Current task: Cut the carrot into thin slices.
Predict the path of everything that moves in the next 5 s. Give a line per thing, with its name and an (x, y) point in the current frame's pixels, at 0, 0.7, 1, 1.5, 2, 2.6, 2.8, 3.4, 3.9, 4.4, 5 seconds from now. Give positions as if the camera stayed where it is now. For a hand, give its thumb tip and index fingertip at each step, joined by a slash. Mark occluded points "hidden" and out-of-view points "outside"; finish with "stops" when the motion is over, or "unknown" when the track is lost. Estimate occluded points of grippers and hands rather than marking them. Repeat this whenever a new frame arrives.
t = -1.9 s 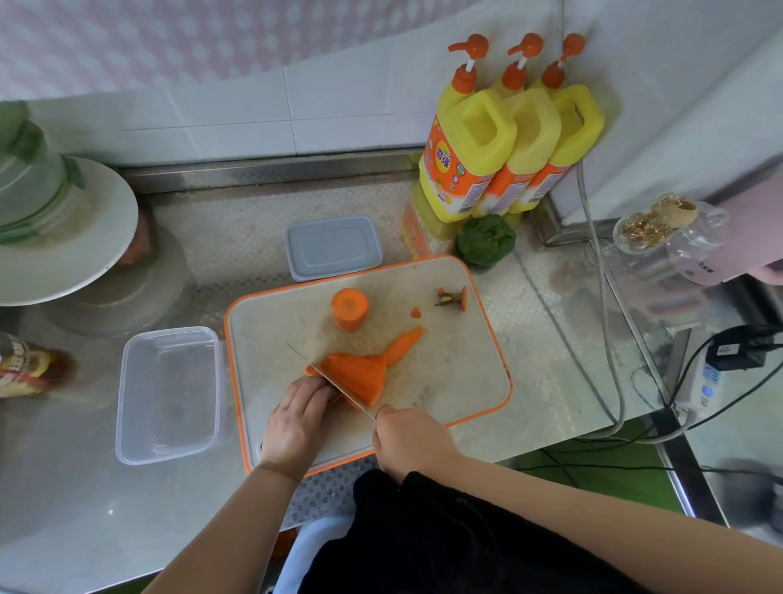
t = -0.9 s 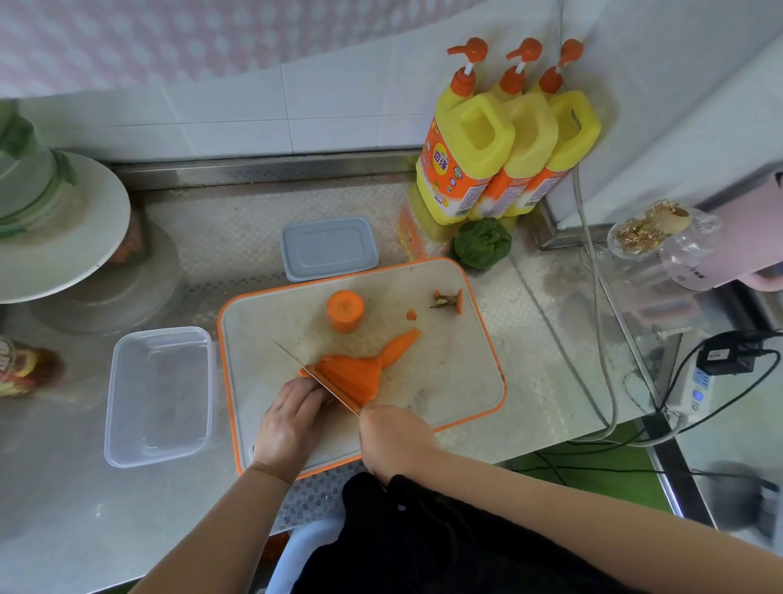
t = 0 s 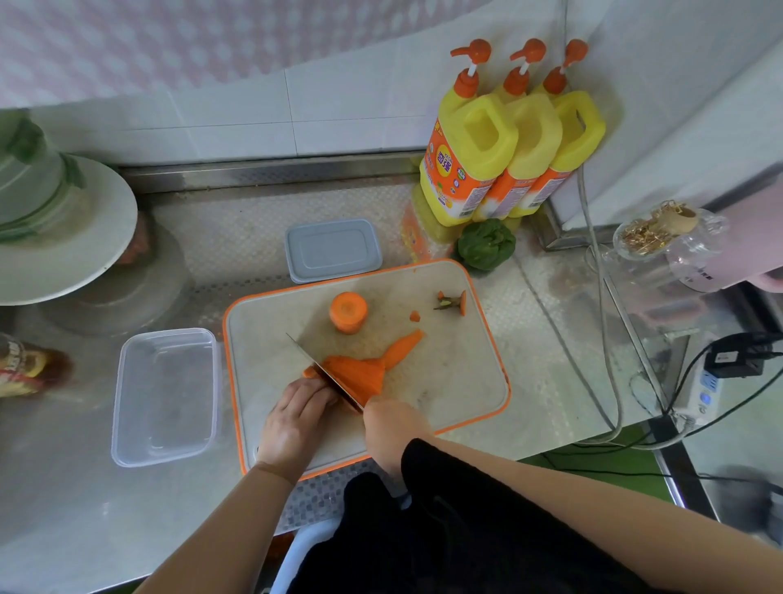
steel cleaver with black handle: (333, 380) (341, 384) (344, 387) (337, 390) (331, 388) (336, 389) (331, 384) (338, 384) (342, 386) (347, 387) (337, 393)
right hand: (381, 421)/(379, 416) (381, 423)/(384, 422) (379, 422)/(384, 423) (385, 437)/(382, 428) (384, 434)/(379, 424) (387, 434)/(383, 425) (382, 431)/(377, 422) (370, 428)/(371, 412) (376, 418)/(380, 420) (382, 420)/(386, 425) (377, 425)/(382, 423)

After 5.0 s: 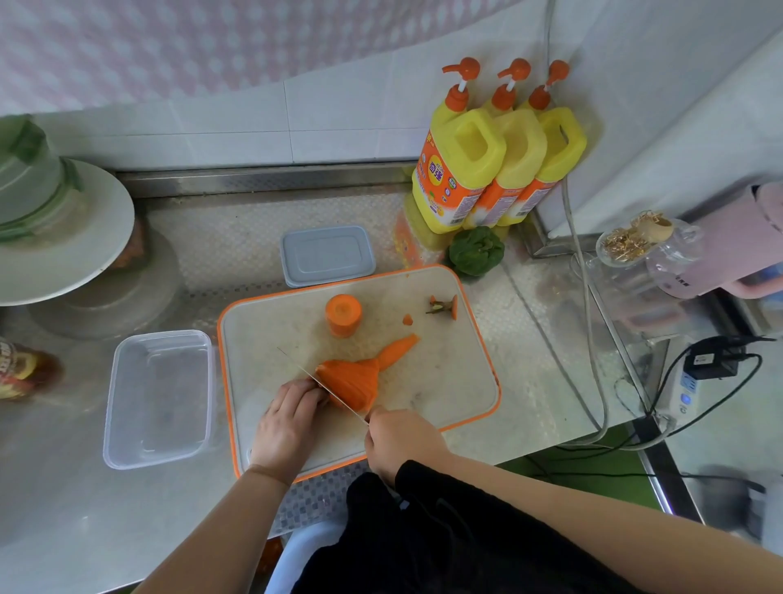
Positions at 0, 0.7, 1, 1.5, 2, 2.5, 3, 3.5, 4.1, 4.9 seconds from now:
steel cleaver with black handle: (332, 393) (332, 393) (328, 390) (321, 386) (328, 380) (335, 384) (330, 391) (326, 386) (319, 377) (330, 385)
right hand: (372, 424)/(376, 423) (379, 431)/(381, 424) (378, 438)/(377, 428) (375, 433)/(370, 422) (370, 419)/(370, 401) (368, 416)/(374, 425) (366, 423)/(373, 420) (367, 428)/(368, 415) (359, 412)/(361, 392) (362, 417)/(369, 418)

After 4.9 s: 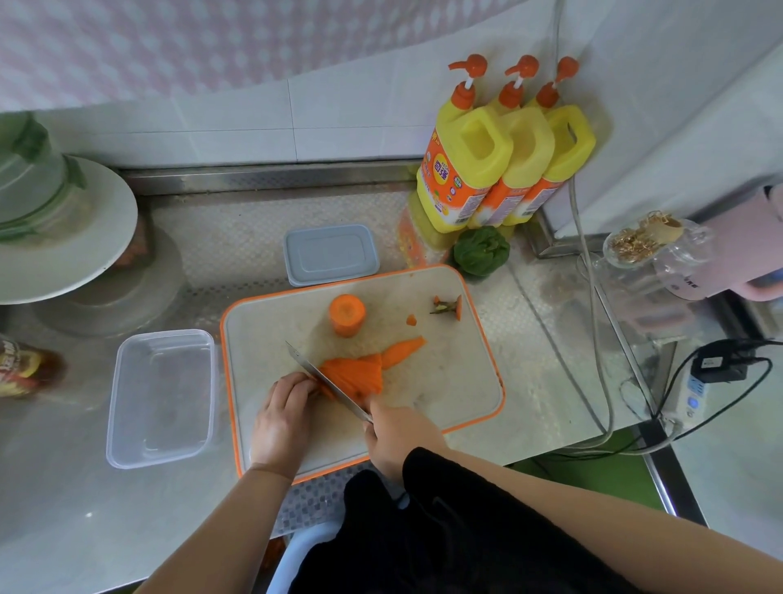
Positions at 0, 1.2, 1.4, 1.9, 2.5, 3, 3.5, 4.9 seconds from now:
steel cleaver with black handle: (333, 386) (319, 378) (322, 373) (328, 380) (325, 383) (317, 377) (315, 370) (355, 364)
long carrot piece: (322, 392) (319, 390) (322, 389) (317, 388) (316, 388) (315, 387) (316, 386) (366, 404)
left hand: (303, 399)/(311, 385) (303, 398)/(313, 381) (307, 396)/(316, 383) (302, 390)/(309, 381) (297, 395)/(307, 383) (296, 396)/(307, 383) (299, 395)/(311, 380) (349, 370)/(366, 390)
right hand: (365, 418)/(372, 420) (359, 419)/(353, 403) (350, 408)/(358, 405) (358, 411)/(365, 412) (367, 415)/(365, 405) (366, 418)/(358, 400) (353, 413)/(352, 403) (401, 387)/(401, 356)

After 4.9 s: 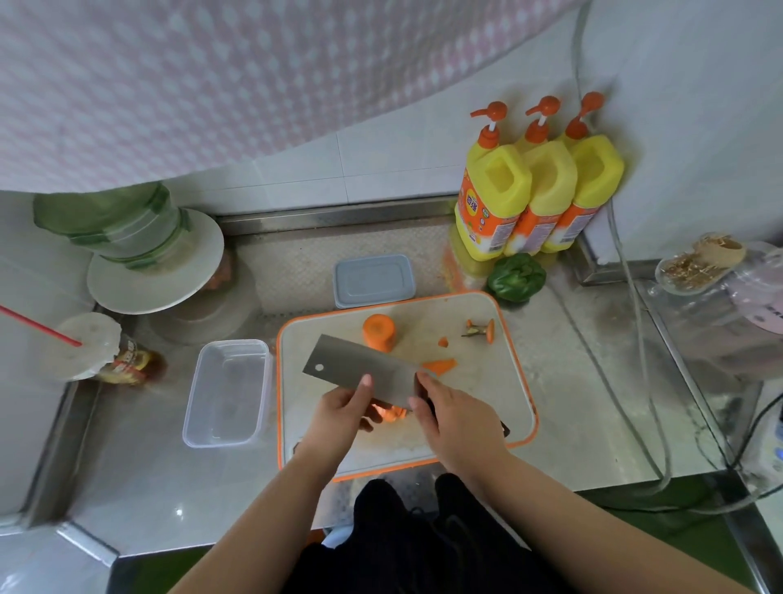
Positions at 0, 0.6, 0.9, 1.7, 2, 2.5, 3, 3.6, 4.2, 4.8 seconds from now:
steel cleaver with black handle: (374, 372) (389, 362) (380, 362) (423, 326) (428, 337) (425, 355) (417, 359) (388, 398) (375, 410) (372, 418)
long carrot piece: (379, 413) (379, 413) (379, 413) (379, 413) (375, 405) (373, 406) (367, 421) (355, 436) stops
left hand: (369, 377)/(385, 398) (378, 360)/(391, 378) (366, 364)/(379, 386) (372, 408)/(376, 355) (362, 436)/(374, 392) (359, 427)/(363, 402) (348, 411)/(362, 408) (334, 439)/(341, 418) (332, 455)/(339, 426) (345, 451)/(346, 431)
right hand: (411, 394)/(419, 370) (439, 351)/(440, 351) (481, 326)/(476, 335) (457, 362)/(462, 343) (460, 374)/(468, 359) (457, 392)/(464, 377) (452, 396)/(460, 380) (419, 421)/(429, 423) (410, 431)/(418, 428) (409, 437)/(415, 433)

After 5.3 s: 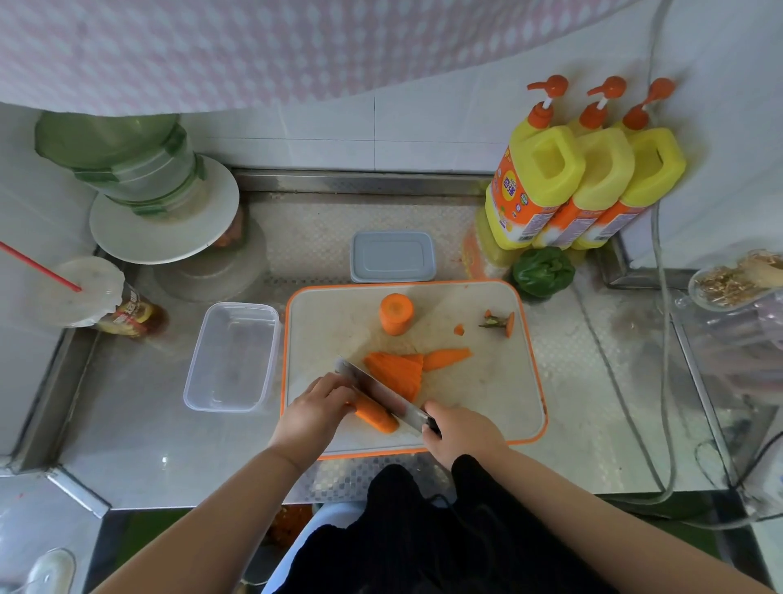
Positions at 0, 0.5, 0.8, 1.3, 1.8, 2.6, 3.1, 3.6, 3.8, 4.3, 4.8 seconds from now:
steel cleaver with black handle: (385, 396) (379, 396) (378, 395) (377, 394) (378, 392) (375, 399) stops
left hand: (352, 406)/(354, 401) (347, 408)/(355, 404) (344, 408)/(355, 405) (346, 431)/(368, 411) (356, 418)/(371, 411) (360, 415)/(369, 408) (359, 417)/(369, 409) (354, 418)/(368, 410) (355, 417)/(368, 412) (356, 418)/(367, 408) (346, 430)/(355, 408)
right hand: (424, 420)/(431, 423) (417, 421)/(428, 430) (416, 423)/(428, 433) (414, 422)/(425, 430) (415, 419)/(427, 429) (415, 421)/(420, 424) (408, 416)/(424, 427) (414, 419)/(426, 428) (413, 417)/(425, 425) (406, 422)/(418, 428) (404, 416)/(421, 424)

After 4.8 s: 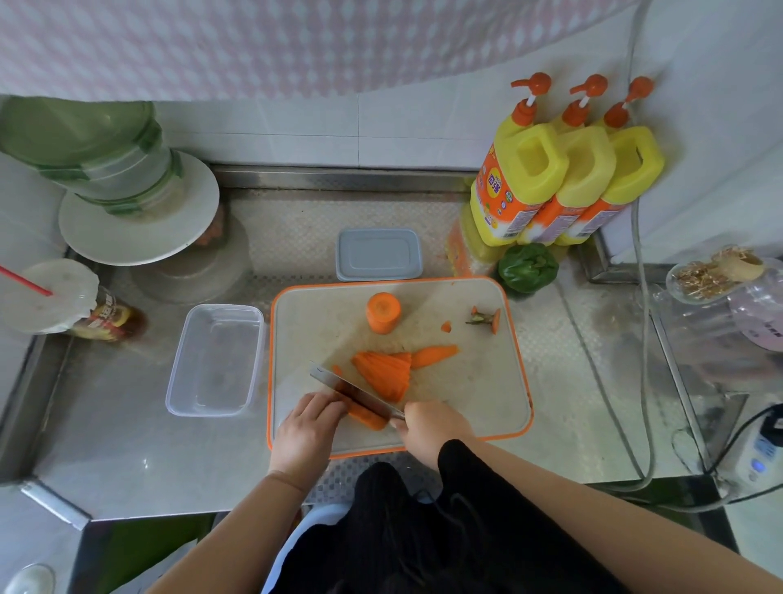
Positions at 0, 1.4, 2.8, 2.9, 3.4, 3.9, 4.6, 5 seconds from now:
left hand: (335, 430)/(344, 408) (336, 417)/(344, 406) (334, 414)/(343, 405) (333, 413)/(342, 403) (330, 416)/(342, 407) (329, 429)/(338, 411) (328, 414)/(341, 404) (330, 416)/(342, 405)

